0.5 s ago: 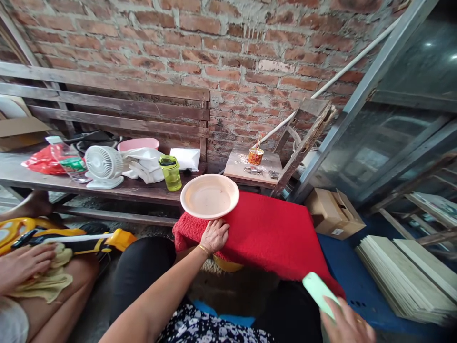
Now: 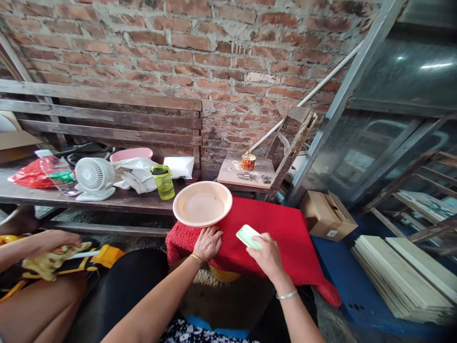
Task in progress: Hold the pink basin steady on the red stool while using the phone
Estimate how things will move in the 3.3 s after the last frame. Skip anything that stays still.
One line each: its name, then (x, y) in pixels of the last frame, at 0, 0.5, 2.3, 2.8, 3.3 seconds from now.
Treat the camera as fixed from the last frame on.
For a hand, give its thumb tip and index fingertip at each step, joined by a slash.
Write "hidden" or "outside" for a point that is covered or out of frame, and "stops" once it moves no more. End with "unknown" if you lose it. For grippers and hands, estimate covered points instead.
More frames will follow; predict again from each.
mint green scrub brush: (249, 237) (351, 272) hidden hidden (297, 227)
right hand: (252, 247)/(251, 239) (347, 271)/(352, 278) unknown

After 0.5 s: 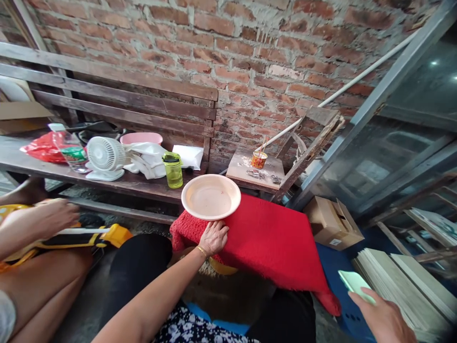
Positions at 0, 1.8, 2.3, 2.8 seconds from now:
mint green scrub brush: (356, 286) hidden hidden (304, 233)

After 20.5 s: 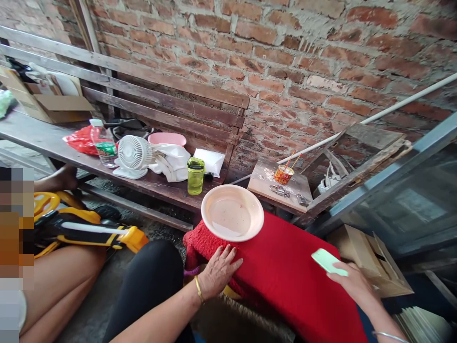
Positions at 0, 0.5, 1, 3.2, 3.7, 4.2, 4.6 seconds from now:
mint green scrub brush: (328, 263) (314, 263) (251, 261) (328, 276) (323, 279) (319, 283) (309, 298)
left hand: (228, 271)/(242, 261) (231, 269)/(236, 263) (216, 251)/(216, 253) (224, 278)/(237, 255) (231, 273)/(237, 263) (234, 285)/(235, 281) (220, 269)/(225, 259)
right hand: (331, 271)/(331, 267) (317, 274)/(316, 269) (247, 271)/(243, 264) (332, 289)/(329, 282) unknown

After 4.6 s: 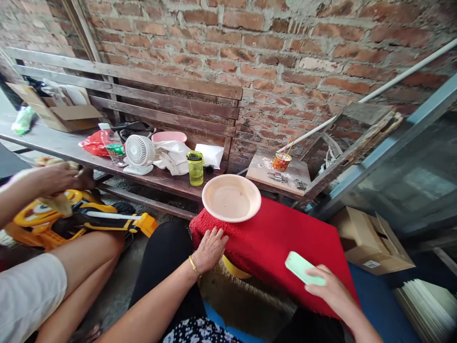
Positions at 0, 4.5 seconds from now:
mint green scrub brush: (304, 270) (355, 288)
left hand: (222, 247)/(227, 240) (248, 239)/(252, 233)
right hand: (308, 284)/(303, 275) (337, 286)/(337, 279)

